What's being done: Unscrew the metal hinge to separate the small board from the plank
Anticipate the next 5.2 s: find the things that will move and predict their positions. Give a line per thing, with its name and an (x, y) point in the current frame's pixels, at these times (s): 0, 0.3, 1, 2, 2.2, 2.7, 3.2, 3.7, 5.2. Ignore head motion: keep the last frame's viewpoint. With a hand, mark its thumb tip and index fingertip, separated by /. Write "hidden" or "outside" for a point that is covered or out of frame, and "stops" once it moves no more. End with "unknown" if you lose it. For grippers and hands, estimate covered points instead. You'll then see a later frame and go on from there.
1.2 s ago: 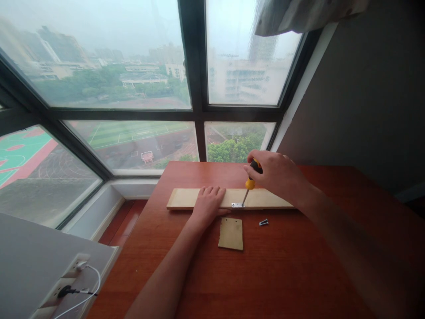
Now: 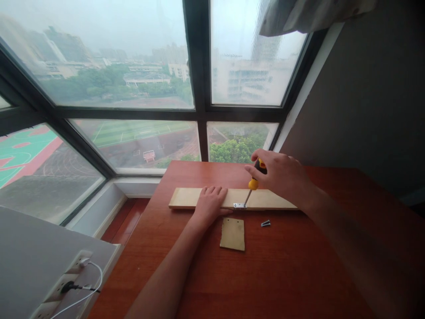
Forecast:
right hand: (251, 167)/(254, 163) (253, 171)/(251, 164) (258, 171)/(250, 161) (252, 166)/(256, 163) (259, 170)/(251, 159) (258, 172)/(249, 160) (257, 168)/(252, 159) (252, 165)/(253, 159) (252, 164)/(256, 157)

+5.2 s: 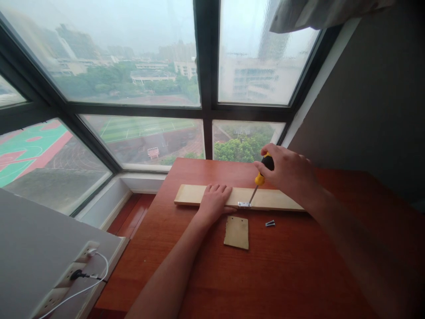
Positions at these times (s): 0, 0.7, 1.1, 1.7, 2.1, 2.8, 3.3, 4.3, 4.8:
yellow and black screwdriver: (261, 176) (254, 178) (253, 178) (254, 178) (253, 178) (250, 180) stops
right hand: (259, 163)/(263, 156) (260, 169)/(253, 157) (258, 169)/(254, 158) (260, 168)/(255, 157) (258, 169)/(254, 157) (249, 166)/(250, 159) (248, 165)/(252, 164) (248, 173)/(245, 160) (249, 172)/(249, 165)

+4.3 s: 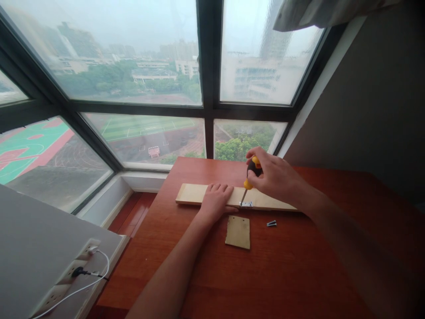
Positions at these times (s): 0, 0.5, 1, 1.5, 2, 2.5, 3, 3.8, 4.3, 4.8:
right hand: (250, 172)/(247, 159) (251, 172)/(251, 165) (251, 170)/(254, 168) (251, 168)/(254, 165) (253, 171)/(251, 165) (254, 175)/(248, 157) (257, 173)/(252, 163) (256, 172)/(253, 166) (256, 172)/(254, 163) (262, 175)/(259, 158)

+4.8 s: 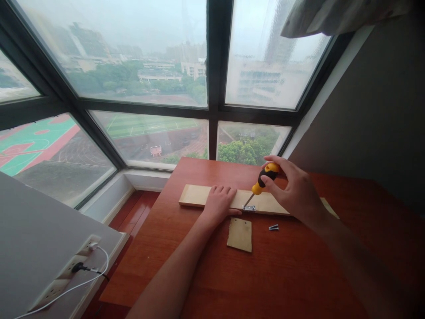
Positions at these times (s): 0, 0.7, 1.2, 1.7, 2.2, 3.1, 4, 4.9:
left hand: (243, 216)/(237, 193) (243, 216)/(236, 193) (242, 215)/(237, 192) (241, 214)/(237, 192) (241, 214)/(237, 193) (241, 214)/(238, 192) (243, 208)/(245, 201) (242, 208)/(243, 209)
right hand: (266, 178)/(264, 161) (265, 178)/(260, 171) (265, 178)/(263, 173) (260, 178)/(262, 173) (257, 176)/(258, 171) (257, 172)/(256, 170) (255, 178)/(252, 166) (257, 177)/(247, 162)

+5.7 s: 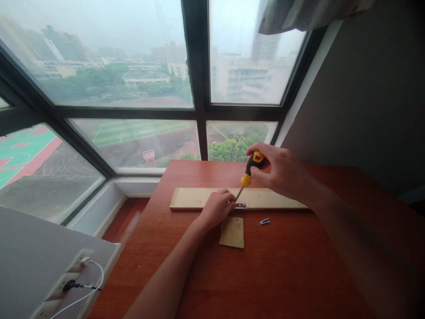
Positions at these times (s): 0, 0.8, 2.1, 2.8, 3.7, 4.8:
yellow and black screwdriver: (247, 177) (253, 182) (257, 179) (268, 179) (264, 181) (259, 182)
left hand: (234, 204)/(235, 205) (234, 201)/(235, 202) (241, 208)/(242, 209) (249, 217)/(250, 220) (243, 209)/(244, 206) (243, 206)/(245, 206)
right hand: (255, 168)/(247, 157) (259, 174)/(254, 165) (264, 170)/(260, 161) (275, 171)/(272, 162) (271, 172)/(269, 163) (255, 168)/(269, 167)

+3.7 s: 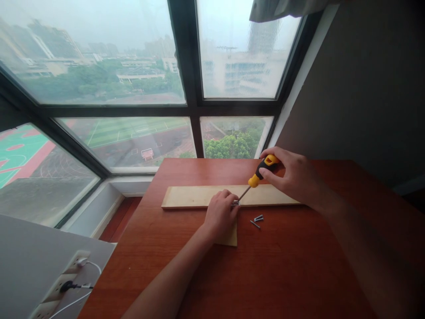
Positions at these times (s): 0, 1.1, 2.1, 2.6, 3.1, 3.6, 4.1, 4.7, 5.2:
yellow and black screwdriver: (256, 178) (252, 180) (245, 181) stops
right hand: (263, 169)/(261, 160) (247, 165)/(261, 164) (240, 170)/(244, 165) (242, 166)/(243, 157) (243, 167)/(247, 163) (245, 166)/(246, 163) (250, 167)/(244, 159) (251, 172)/(244, 163) (251, 172)/(243, 162)

